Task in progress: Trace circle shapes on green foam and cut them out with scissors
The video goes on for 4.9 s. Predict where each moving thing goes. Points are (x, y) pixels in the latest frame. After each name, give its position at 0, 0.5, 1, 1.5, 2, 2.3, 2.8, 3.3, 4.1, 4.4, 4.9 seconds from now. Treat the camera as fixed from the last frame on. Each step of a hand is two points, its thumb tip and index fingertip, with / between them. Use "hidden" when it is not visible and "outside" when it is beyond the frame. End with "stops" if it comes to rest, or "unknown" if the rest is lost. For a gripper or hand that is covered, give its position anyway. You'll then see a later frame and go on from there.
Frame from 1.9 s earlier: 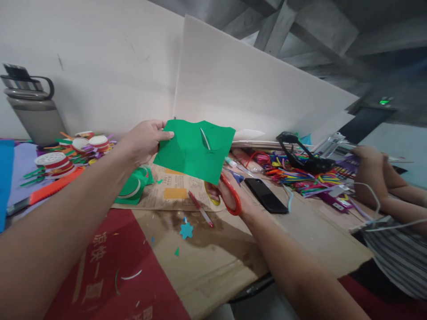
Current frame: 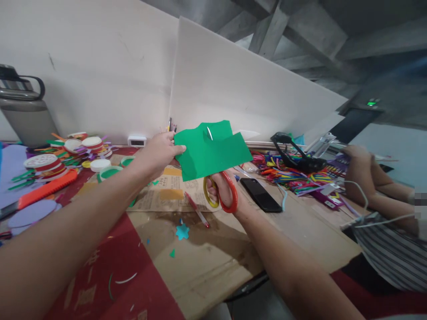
green foam sheet: hidden (213, 154) (214, 156) (211, 160) (199, 160) (185, 164) (186, 168) (194, 179) (204, 186) stops
scissors with red and yellow handles: (218, 180) (222, 181) (222, 182) (223, 183) (222, 187) (210, 195) (235, 207) stops
right hand: (206, 177)/(213, 184) (205, 172)/(213, 177) (208, 170)/(213, 183) (206, 172)/(212, 185) (206, 180)/(210, 186) (205, 193)/(207, 192) (221, 172)/(219, 179) (213, 165)/(212, 168) (209, 171)/(219, 180) (209, 171)/(218, 181) (211, 168)/(217, 181)

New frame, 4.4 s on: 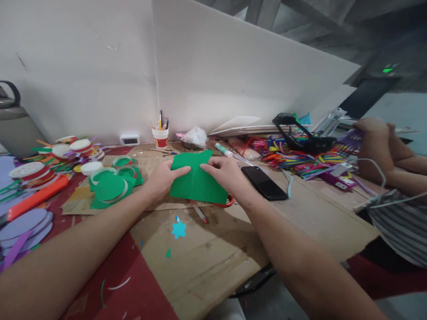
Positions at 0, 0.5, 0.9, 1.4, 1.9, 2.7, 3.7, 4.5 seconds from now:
green foam sheet: (197, 180) (196, 181) (197, 182) (197, 182) (196, 182) (192, 178) (174, 160) (169, 164)
scissors with red and yellow handles: (229, 202) (229, 202) (229, 202) (229, 202) (229, 202) (229, 202) (208, 189) (213, 164)
left hand: (192, 168)/(192, 162) (192, 167)/(191, 164) (193, 168)/(192, 166) (192, 169)/(192, 163) (192, 167)/(194, 162) (187, 159)/(187, 157) (164, 147)/(161, 143) (159, 142)/(162, 141)
right hand: (201, 164)/(213, 173) (203, 160)/(211, 174) (201, 168)/(213, 176) (200, 168)/(211, 176) (200, 168)/(211, 177) (217, 142)/(205, 162) (210, 179)/(210, 178) (207, 172)/(203, 156)

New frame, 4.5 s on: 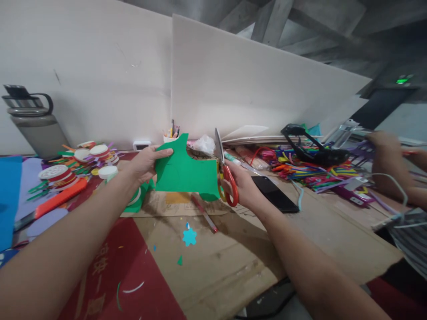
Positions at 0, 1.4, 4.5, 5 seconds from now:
green foam sheet: (182, 171) (198, 163) (200, 179) (201, 183)
scissors with red and yellow handles: (225, 173) (228, 181) hidden (231, 191)
left hand: (175, 151)/(176, 149) (183, 147)/(183, 144) (195, 159)/(195, 155) (197, 160)/(197, 157)
right hand: (219, 180)/(214, 165) (218, 173)/(219, 177) unknown

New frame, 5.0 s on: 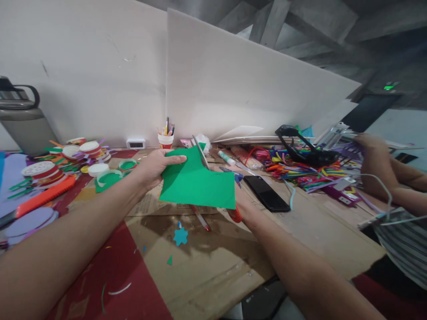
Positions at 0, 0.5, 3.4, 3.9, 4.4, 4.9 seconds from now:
green foam sheet: (193, 182) (189, 184) (172, 183) (190, 150) (185, 145) (188, 144)
scissors with red and yellow handles: (222, 189) (219, 187) (217, 185) (223, 177) (214, 185) (201, 198)
left hand: (190, 158)/(190, 155) (190, 159)/(188, 157) (176, 160)/(176, 157) (168, 137)/(170, 135) (163, 135)/(161, 134) (168, 134)/(167, 133)
right hand: (204, 180)/(208, 179) (205, 188)/(204, 182) (206, 179)/(212, 182) (209, 173)/(216, 171) unknown

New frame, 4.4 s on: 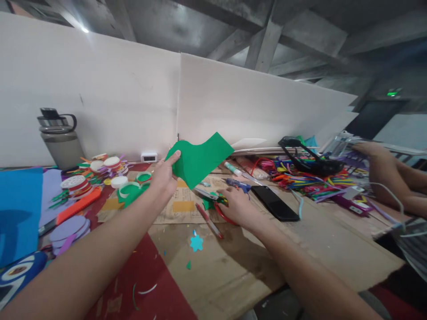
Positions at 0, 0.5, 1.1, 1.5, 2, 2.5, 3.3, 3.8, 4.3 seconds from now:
green foam sheet: (198, 158) (202, 158) (203, 167) (206, 176) (211, 185) (198, 179) (203, 155) (201, 158) (197, 161)
scissors with red and yellow handles: (229, 193) (221, 203) stops
left hand: (180, 151)/(178, 150) (186, 150)/(184, 149) (200, 163)/(200, 161) (205, 168)/(204, 167) (202, 181)/(203, 178) (194, 174)/(188, 175) (203, 164)/(197, 167) (200, 161)/(197, 164) (204, 171)/(194, 171)

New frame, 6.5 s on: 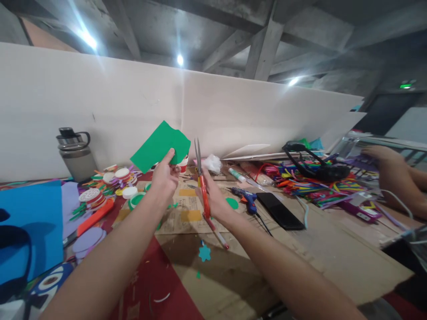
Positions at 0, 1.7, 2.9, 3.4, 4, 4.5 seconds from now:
green foam sheet: (161, 147) hidden hidden (171, 154) stops
right hand: (193, 188)/(192, 170) (196, 180)/(192, 177) unknown

